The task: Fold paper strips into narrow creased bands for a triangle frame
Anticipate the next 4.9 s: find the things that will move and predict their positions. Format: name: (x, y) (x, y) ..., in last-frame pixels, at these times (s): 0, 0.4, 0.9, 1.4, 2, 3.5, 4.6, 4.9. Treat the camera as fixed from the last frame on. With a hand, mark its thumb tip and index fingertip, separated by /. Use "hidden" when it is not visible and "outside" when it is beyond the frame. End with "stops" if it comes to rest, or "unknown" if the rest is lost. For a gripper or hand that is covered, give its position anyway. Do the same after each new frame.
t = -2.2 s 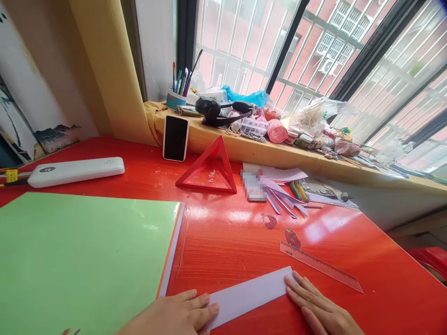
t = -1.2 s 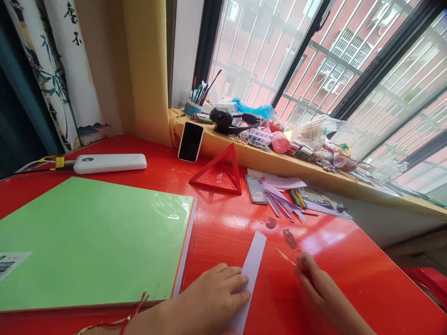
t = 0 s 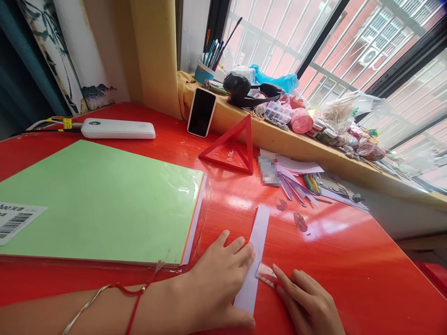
clear plastic ruler: (297, 297) (300, 311) (300, 320) (296, 287) (292, 246) (291, 250) (290, 230) (299, 230)
left hand: (260, 334)/(253, 258) (261, 334)/(255, 257) outside/(256, 257) outside/(257, 256) (262, 334)/(265, 274) (254, 321)/(264, 274) (255, 326)/(264, 275) (244, 313)/(243, 286)
right hand: (283, 287)/(270, 266) (279, 304)/(265, 287) (279, 315)/(266, 304) (286, 279)/(271, 260) (284, 241)/(275, 226) (280, 252)/(265, 247) (274, 217)/(261, 211) (279, 213)/(271, 205)

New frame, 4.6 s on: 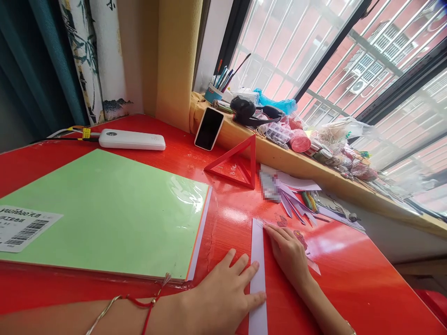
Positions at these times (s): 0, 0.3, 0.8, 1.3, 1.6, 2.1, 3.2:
lavender folded paper strip: (258, 277) (259, 272) (242, 272) (255, 284) (277, 295) (282, 272) (268, 264)
clear plastic ruler: (292, 248) (301, 249) stops
left hand: outside/(267, 295) outside/(247, 306) (223, 264)/(235, 270) (242, 267)/(250, 274) (237, 267)/(244, 270) (243, 269)/(241, 274) (231, 263)/(229, 281)
right hand: (276, 234)/(264, 227) (281, 230)/(273, 222) (255, 284)/(243, 256) (254, 274)/(241, 269) (258, 267)/(247, 273) (264, 270)/(249, 271) (263, 276)/(265, 286)

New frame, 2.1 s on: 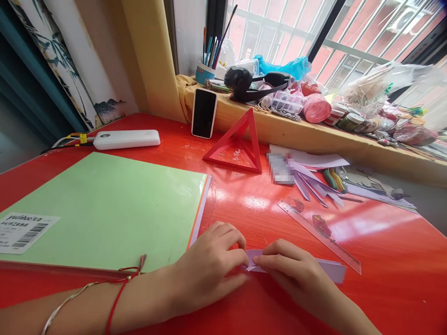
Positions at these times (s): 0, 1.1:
lavender folded paper strip: (290, 266) (275, 256)
left hand: (244, 262)/(242, 268) (231, 256)/(229, 274)
right hand: (268, 263)/(251, 265) (272, 267)/(273, 280)

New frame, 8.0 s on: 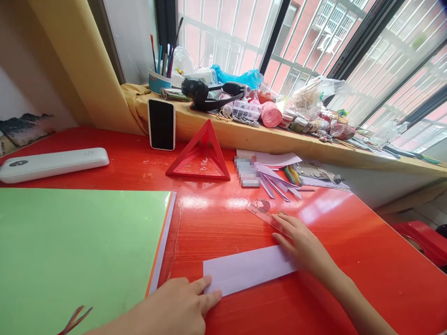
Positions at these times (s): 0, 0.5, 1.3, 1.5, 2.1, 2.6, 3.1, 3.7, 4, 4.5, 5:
lavender folded paper strip: hidden hidden (236, 270) (236, 272) (235, 274) (235, 275) (234, 272) (235, 271) (234, 269) (230, 265) (260, 274)
clear plastic ruler: (279, 226) (290, 223) (295, 285) (296, 289) (305, 333) (301, 306) (291, 262) (285, 229) (287, 225) (286, 230) (286, 230)
right hand: (278, 233)/(270, 220) (275, 220)/(263, 213) (269, 280)/(256, 263) (269, 285)/(256, 269) (275, 330)/(257, 308) (280, 307)/(271, 294) (266, 255)/(257, 243) (262, 214)/(258, 208) (277, 218)/(265, 206) outside/(240, 291) (306, 290)/(290, 293)

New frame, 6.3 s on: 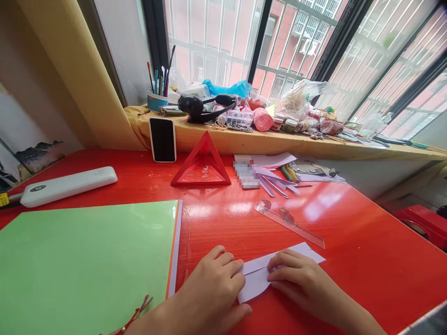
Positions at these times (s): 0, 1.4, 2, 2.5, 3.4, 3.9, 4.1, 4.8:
lavender folded paper strip: (274, 270) (266, 268) (274, 265) (273, 265) (276, 259) (275, 258) (275, 258) (271, 263)
left hand: (246, 304)/(236, 297) (231, 274)/(239, 277) (252, 292)/(260, 280) (250, 293)/(259, 279) (279, 303)/(285, 273) (279, 304)/(285, 272) (279, 306)/(284, 273) (233, 307)/(252, 284)
right hand: (273, 277)/(268, 285) (274, 270)/(278, 273) (303, 260)/(313, 270) (305, 253)/(316, 263) (302, 247)/(310, 253) (302, 314)/(281, 272) (303, 311)/(282, 272) (317, 274)/(297, 254)

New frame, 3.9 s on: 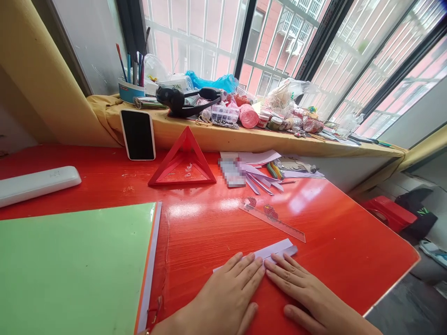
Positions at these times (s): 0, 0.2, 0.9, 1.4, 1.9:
lavender folded paper strip: (258, 257) (258, 257) (254, 262) (228, 264) (232, 271)
left hand: (261, 304)/(268, 270) (261, 306)/(266, 271) (214, 315)/(235, 287) outside outside/(250, 332)
right hand: (283, 309)/(264, 270) (285, 307)/(265, 270) (298, 268)/(280, 250) (275, 227)/(268, 216) (275, 229)/(262, 225)

